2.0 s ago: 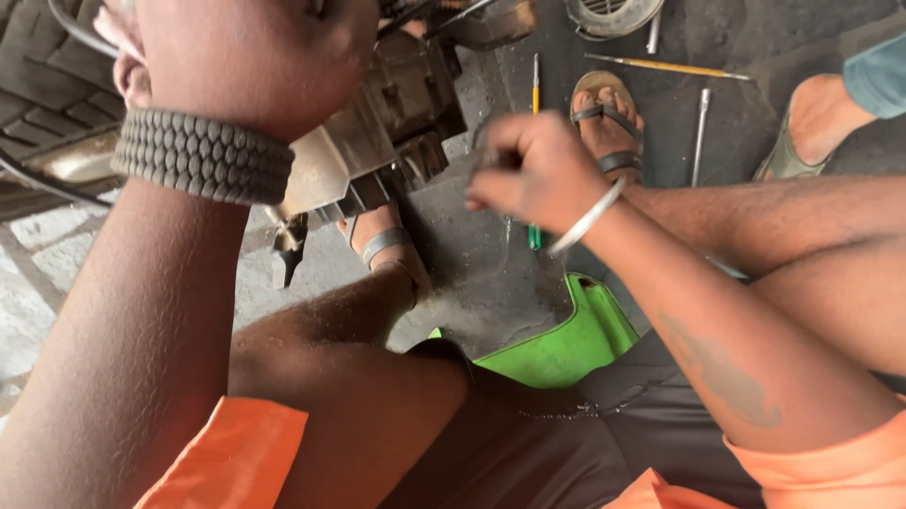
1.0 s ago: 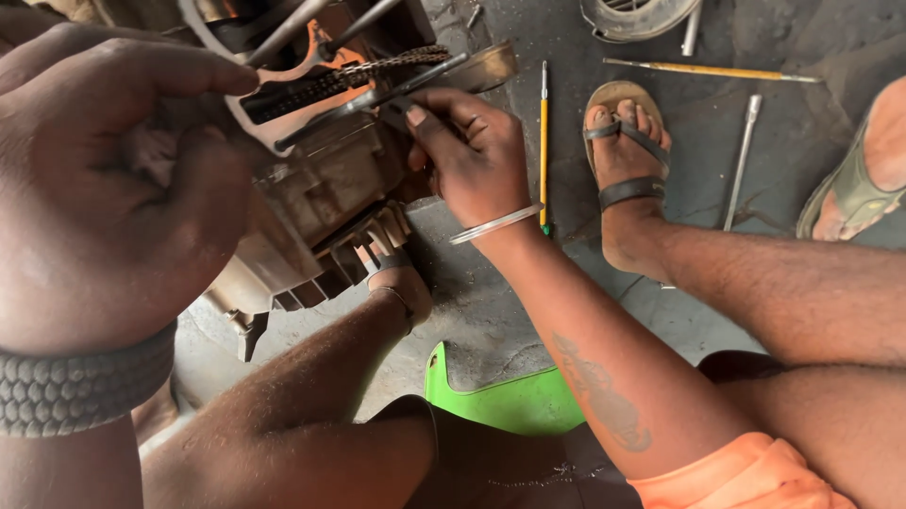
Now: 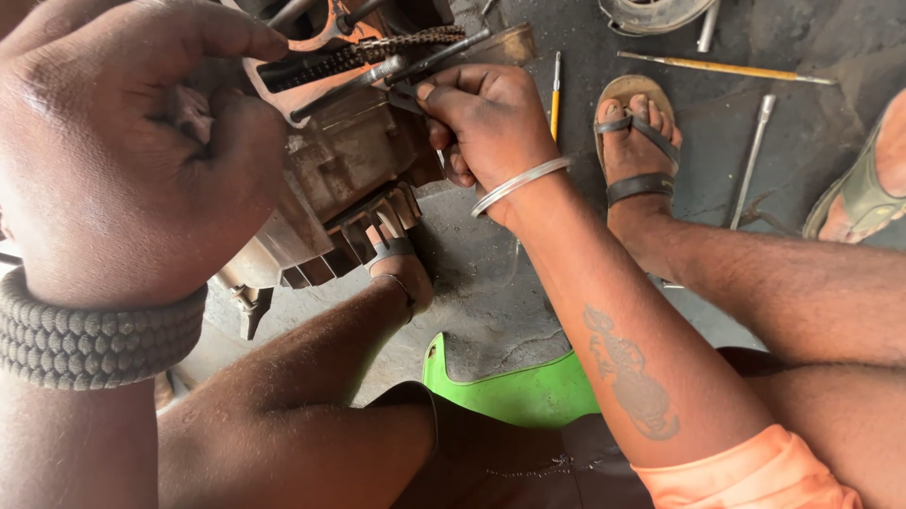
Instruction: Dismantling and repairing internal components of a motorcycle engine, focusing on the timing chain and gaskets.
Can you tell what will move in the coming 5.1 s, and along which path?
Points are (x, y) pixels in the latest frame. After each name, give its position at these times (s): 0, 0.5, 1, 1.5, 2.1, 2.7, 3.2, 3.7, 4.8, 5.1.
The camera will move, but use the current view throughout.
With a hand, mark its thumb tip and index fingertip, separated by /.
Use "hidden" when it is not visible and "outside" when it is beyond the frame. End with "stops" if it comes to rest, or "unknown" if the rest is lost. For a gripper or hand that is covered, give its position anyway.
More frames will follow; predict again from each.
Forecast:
pink cloth rag: (172, 119) (187, 119) (188, 117) (185, 123) (164, 110) (180, 108) (183, 99) (194, 105) stops
right hand: (424, 85)/(422, 107) (421, 86)/(421, 105) (426, 76)/(419, 97) (429, 79)/(425, 95) (412, 92)/(419, 82) (432, 108)/(404, 77) (452, 119)/(414, 80) (444, 120)/(407, 87) (447, 108)/(413, 80) (448, 109)/(413, 81)

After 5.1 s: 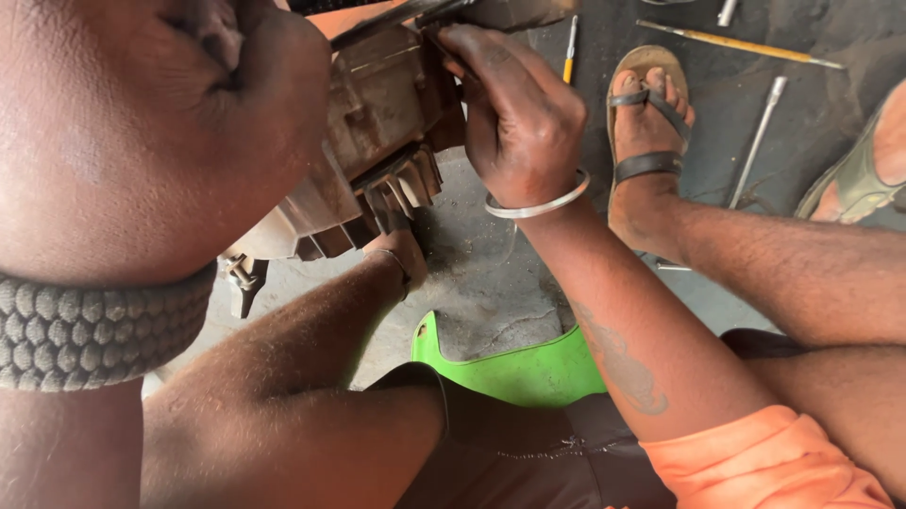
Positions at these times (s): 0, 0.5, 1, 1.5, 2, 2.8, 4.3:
small dark metal scraper blade: (432, 37) (429, 37) (434, 34) hidden hidden hidden (392, 15)
left hand: (258, 17)/(241, 83) (263, 28)/(243, 90) (267, 11)/(251, 76) (275, 6)/(291, 62) (242, 33)/(239, 88) outside outside
right hand: (488, 67)/(458, 28) (489, 74)/(455, 29) (482, 65)/(457, 31) (482, 46)/(471, 14) (487, 68)/(455, 28) (135, 75)/(187, 105) (461, 24)/outside

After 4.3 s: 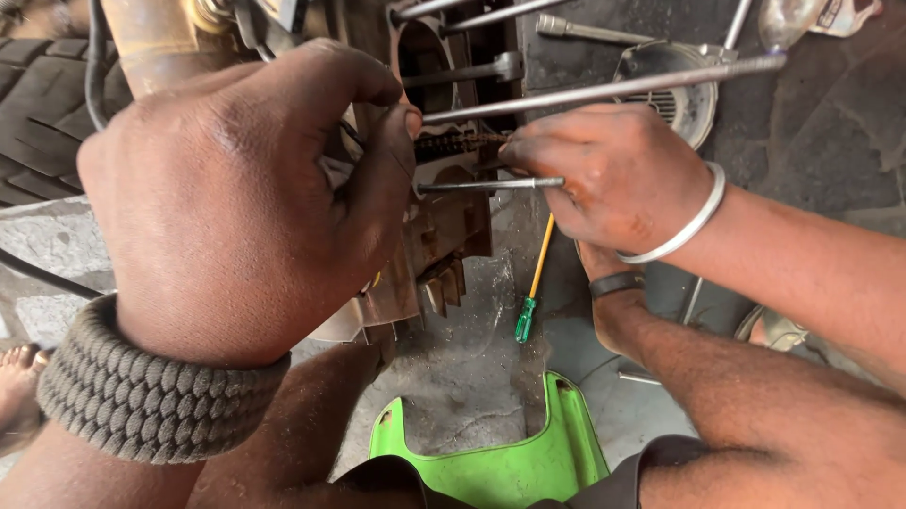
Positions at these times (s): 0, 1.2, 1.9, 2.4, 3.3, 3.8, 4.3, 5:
small dark metal scraper blade: (493, 164) hidden hidden hidden hidden hidden hidden (613, 175)
pink cloth rag: hidden hidden hidden (334, 170) (365, 153) (373, 157) (367, 156) (380, 267)
left hand: (398, 110)/(374, 106) (372, 152)/(334, 163) (370, 166)/(350, 174) (430, 133)/(404, 148) (448, 133)/(440, 164) (422, 157)/(424, 178) (414, 148)/(418, 169) (510, 240)/(524, 201)
right hand: (545, 182)/(519, 158) (547, 163)/(542, 157) (544, 149)/(542, 153) (523, 140)/(539, 142) (549, 151)/(524, 138) (547, 158)/(536, 150) (546, 153)/(528, 146) (639, 169)/(645, 163)

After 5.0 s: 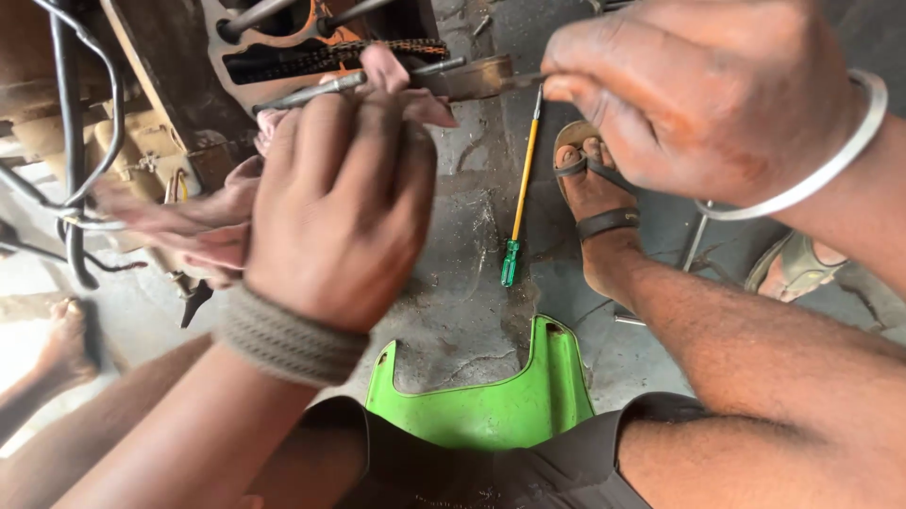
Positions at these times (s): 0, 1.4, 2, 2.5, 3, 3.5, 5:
small dark metal scraper blade: (525, 79) (516, 147) (494, 134) hidden hidden hidden hidden
pink cloth rag: (226, 212) (225, 210) (256, 223) (270, 392) (283, 356) (41, 291) hidden
left hand: (408, 175)/(413, 123) (394, 145)/(377, 90) (399, 162)/(386, 122) (437, 388)/(440, 351) (426, 392)/(435, 348) (289, 229)/(260, 133) (412, 177)/(353, 109)
right hand: (560, 69)/(563, 59) (544, 145)/(543, 125) (516, 146)/(517, 120) (480, 13)/outside (468, 11)/outside (447, 59)/(439, 32) (415, 59)/(412, 61)

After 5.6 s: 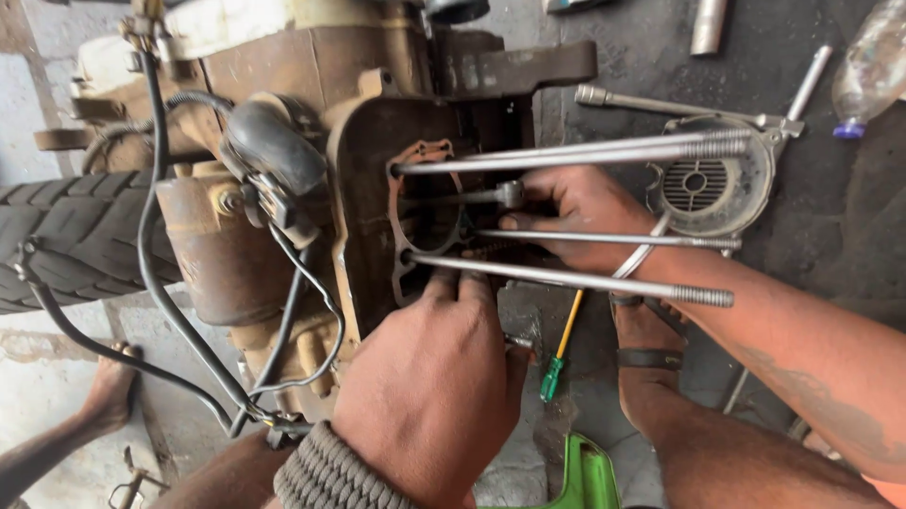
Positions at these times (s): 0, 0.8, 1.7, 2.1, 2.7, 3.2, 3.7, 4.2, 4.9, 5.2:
small dark metal scraper blade: hidden hidden hidden hidden hidden hidden (498, 208) (507, 170) (470, 203) (472, 203)
pink cloth rag: hidden hidden hidden hidden hidden hidden (457, 296) (455, 305) (437, 309) (431, 303)
steel connecting rod: (498, 197) (498, 197) (498, 197) (498, 197) (502, 193) (498, 216) hidden hidden hidden hidden
left hand: (520, 352)/(472, 266) (516, 346)/(472, 279) (514, 337)/(482, 285) (512, 353)/(468, 282) (517, 347)/(453, 232) (488, 370)/(465, 268) (452, 297)/(464, 243) (433, 307)/(471, 254) (415, 308)/(451, 255) (409, 309)/(447, 251)
right hand: (504, 232)/(495, 224) (506, 234)/(502, 225) (496, 227)/(490, 203) (512, 218)/(497, 202) (507, 211)/(504, 205) (518, 235)/(508, 206) (504, 223)/(491, 212) (489, 204)/(492, 188) (475, 211)/(468, 188) (472, 226)/(466, 209)

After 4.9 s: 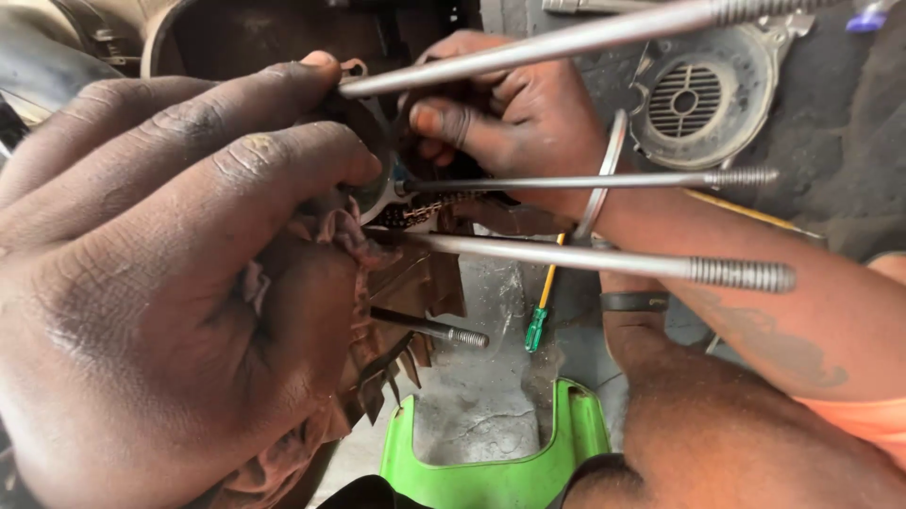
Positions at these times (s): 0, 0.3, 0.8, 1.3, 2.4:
pink cloth rag: (337, 235) (327, 227) (313, 228) (312, 223) (299, 239)
left hand: (305, 236)/(346, 146) (298, 240)/(338, 140) (298, 242)/(333, 148) (303, 240)/(317, 144) (292, 260)/(301, 151)
right hand: (414, 123)/(404, 94) (414, 146)/(406, 125) (414, 137)/(404, 119) (418, 144)/(406, 126) (419, 144)/(409, 129)

